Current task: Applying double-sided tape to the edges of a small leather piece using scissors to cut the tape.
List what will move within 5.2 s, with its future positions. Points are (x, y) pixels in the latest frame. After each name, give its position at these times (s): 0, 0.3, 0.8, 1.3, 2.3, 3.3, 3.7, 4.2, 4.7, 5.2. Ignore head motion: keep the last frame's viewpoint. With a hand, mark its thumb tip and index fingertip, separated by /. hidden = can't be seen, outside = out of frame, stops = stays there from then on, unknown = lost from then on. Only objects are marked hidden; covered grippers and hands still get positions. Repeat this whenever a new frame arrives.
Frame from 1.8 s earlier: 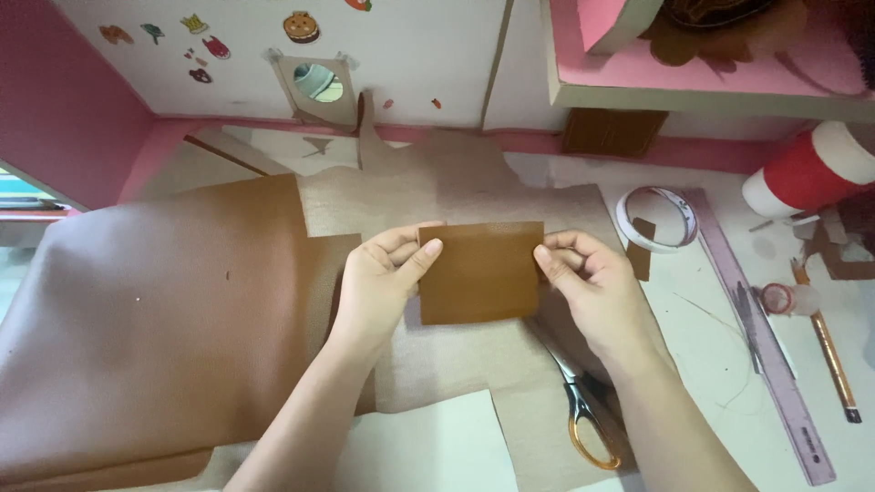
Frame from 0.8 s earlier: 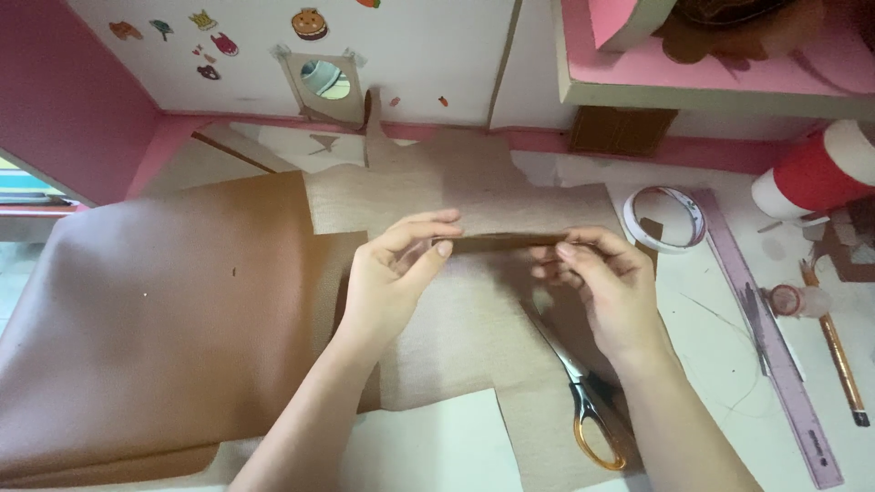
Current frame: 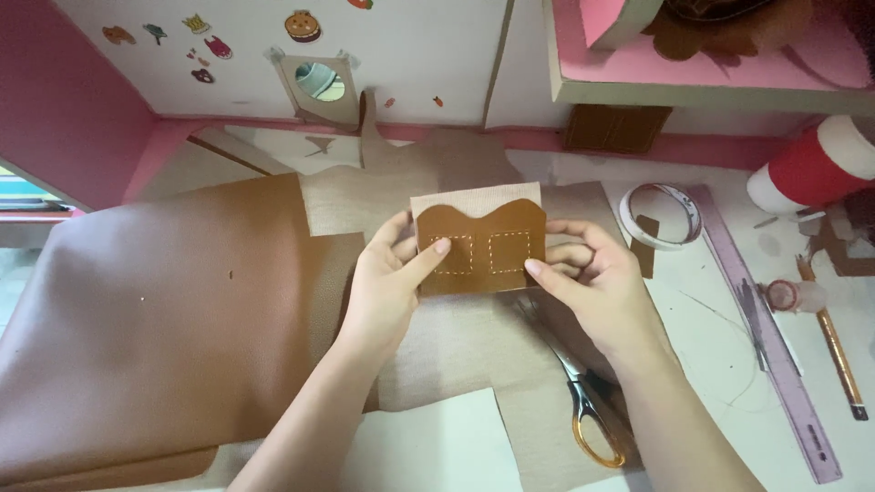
rectangular brown leather piece: (477, 205) (476, 206) (480, 210) (480, 213) (469, 226) (485, 209) (486, 210) (490, 211) (484, 229) (493, 214)
wavy stitched leather piece: (481, 251) (480, 251) (482, 255) (483, 258) (510, 239) (498, 254) (499, 255) (498, 256) (523, 238) (503, 264)
left hand: (443, 242)/(419, 211) (447, 242)/(441, 218) (445, 250)/(438, 225) (437, 251)/(437, 230) (459, 249)/(472, 229) (447, 246)/(449, 218) (443, 244)/(451, 222) (434, 248)/(444, 232) (477, 256)/(484, 230) (457, 248)/(470, 226)
right hand: (531, 269)/(548, 222) (533, 265)/(536, 235) (541, 259)/(543, 243) (540, 257)/(543, 245) (496, 278)/(493, 269) (555, 232)/(558, 232) (552, 234)/(555, 233) (547, 238)/(559, 242) (498, 272)/(508, 273) (543, 230)/(544, 238)

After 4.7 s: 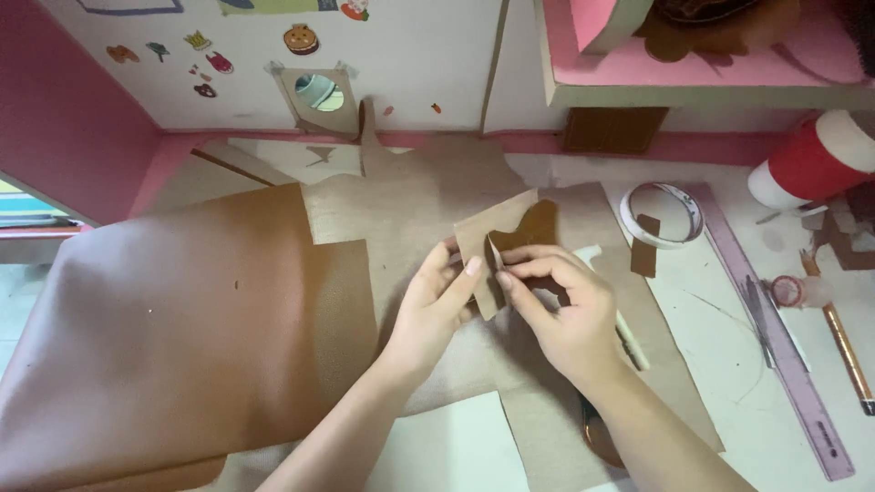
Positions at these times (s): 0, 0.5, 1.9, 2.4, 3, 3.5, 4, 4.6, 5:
rectangular brown leather piece: (483, 232) (491, 218) (496, 219) (477, 212) (484, 214) (477, 218) (450, 265) (449, 264) (456, 260)
wavy stitched leather piece: (521, 241) (503, 266) (501, 265) (484, 257) (489, 256) (484, 262) (461, 304) (463, 293) (465, 294)
orange-handled scissors: (596, 432) (596, 432) (596, 432) (596, 432) (596, 432) (596, 432) (596, 432) (596, 432) (637, 429)
left hand: (476, 260)/(483, 233) (456, 252)/(469, 230) (436, 255)/(461, 260) (419, 250)/(441, 247) (429, 247)/(427, 234) (427, 262)/(432, 245) (404, 303)/(391, 284) (538, 353)/(493, 280) (524, 338)/(497, 278)
right hand: (497, 275)/(507, 276) (541, 232)/(543, 240) (547, 240)/(546, 261) (533, 255)/(532, 247) (535, 257)/(537, 250) (534, 258)/(536, 255) (500, 309)/(513, 294) (597, 431)/(610, 409) (661, 491)/(677, 461)

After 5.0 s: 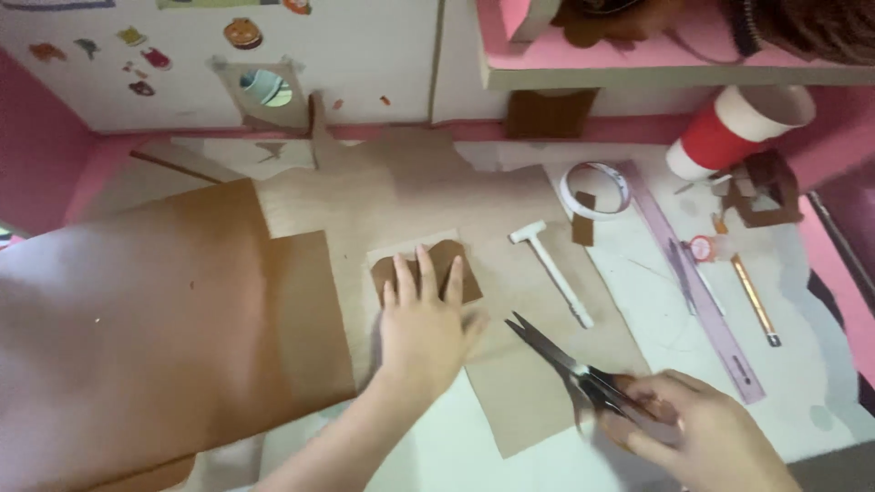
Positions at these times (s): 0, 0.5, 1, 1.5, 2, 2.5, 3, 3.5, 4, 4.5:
rectangular brown leather piece: (414, 245) (427, 241) (419, 248) (428, 256) (441, 249) stops
wavy stitched leather piece: (425, 276) (437, 281) (428, 288) (435, 298) (440, 299) (438, 297) (438, 297) (438, 304) (469, 343) (451, 304)
orange-handled scissors: (585, 376) (617, 295) (593, 283) (583, 274) stops
left hand: (483, 312)/(455, 258) (419, 257)/(416, 239) (423, 271)/(404, 234) (427, 286)/(422, 249) (431, 290)/(430, 249) (432, 288)/(429, 253) (414, 276)/(416, 242) (440, 302)/(450, 275) (412, 326)/(447, 346) (433, 282)/(439, 274)
right hand: (611, 431)/(623, 405) (627, 339)/(643, 326) (615, 323)/(618, 317) (736, 304)/(734, 308) (739, 284)/(755, 286) (744, 276)/(744, 275) (558, 315)/(570, 302) (560, 313)/(573, 301) (517, 325)/(503, 333) (507, 336)/(504, 318)

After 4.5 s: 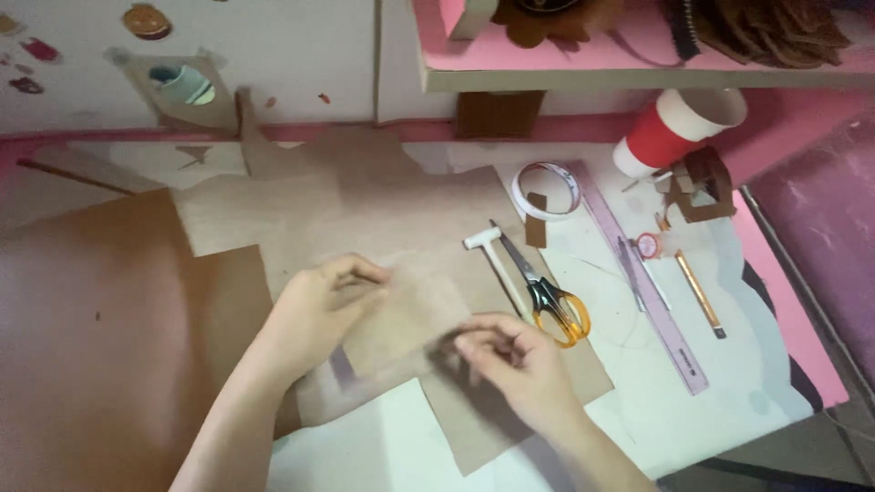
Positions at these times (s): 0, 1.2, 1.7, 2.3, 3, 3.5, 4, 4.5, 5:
wavy stitched leather piece: (401, 321) (367, 281) stops
roll of white double-sided tape: (547, 190) (453, 264) (432, 274) (455, 292) (455, 290) (452, 288) (412, 272) (398, 268) (387, 259)
left hand: (382, 296)/(388, 287) (453, 328)/(446, 326) (443, 312)/(436, 318) (429, 322)/(463, 315) (426, 307)/(456, 305) (425, 308)/(450, 303) (433, 306)/(435, 294) (423, 297)/(426, 288) (409, 291)/(407, 288)
right hand: (462, 348)/(459, 328) (492, 259)/(477, 249) (458, 268)/(469, 229) (471, 271)/(445, 268) (472, 276)/(447, 271) (467, 272)/(441, 263) (427, 329)/(435, 284) (447, 284)/(446, 288) (480, 257)/(483, 261)

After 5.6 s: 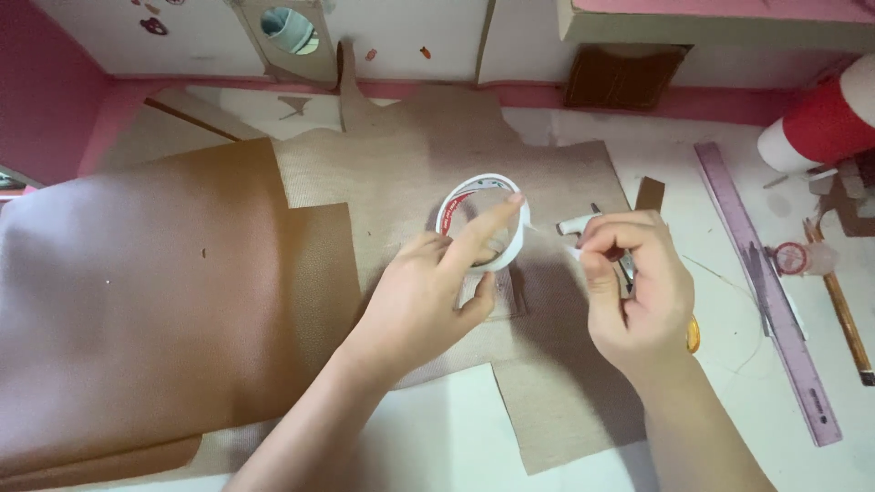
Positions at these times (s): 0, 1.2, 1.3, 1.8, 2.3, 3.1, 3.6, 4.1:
orange-handled scissors: (625, 273) (625, 273) (625, 273) (625, 273) (625, 273) (625, 273) (664, 302) (645, 447)
roll of white double-sided tape: (481, 223) (438, 380) (422, 417) (374, 433) (377, 366) (388, 382) (369, 408) (377, 396)
left hand: (484, 277)/(515, 209) (436, 385)/(426, 376) (407, 387)/(419, 411) (406, 453)/(389, 451) (403, 361)/(383, 342) (401, 356)/(388, 368) (413, 418)/(389, 400) (429, 411)/(399, 387)
right hand: (593, 248)/(591, 250) (607, 344)/(599, 365) (594, 355)/(583, 380) (542, 354)/(511, 329) (501, 320)/(506, 333) (566, 347)/(569, 347) (682, 334)/(699, 335) (654, 442)/(650, 444)

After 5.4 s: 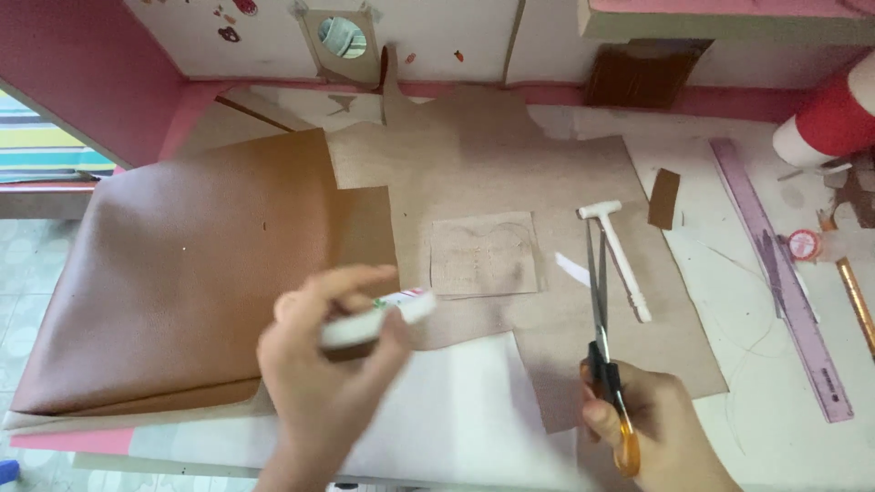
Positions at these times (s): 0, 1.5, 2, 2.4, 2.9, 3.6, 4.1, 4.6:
orange-handled scissors: (603, 366) (565, 388) (580, 370) (561, 356) (555, 352) (560, 352) stops
roll of white double-sided tape: (376, 318) (456, 131) stops
strip of white tape: (573, 269) (524, 312) (484, 202) (526, 217) (526, 223) (529, 229) (527, 228) (520, 219)
left hand: (396, 311)/(388, 278) (532, 321)/(510, 337) (491, 223)/(492, 223) (528, 238)/(519, 230) (523, 238)/(520, 242) (525, 244)/(522, 249) (526, 241)/(522, 247) (517, 231)/(516, 236)
right hand: (585, 400)/(589, 413) (542, 433)/(592, 408) (549, 403)/(571, 412) (531, 380)/(567, 405) (529, 376)/(563, 408) (534, 376)/(567, 405) (536, 376)/(568, 408) (535, 383)/(563, 412)

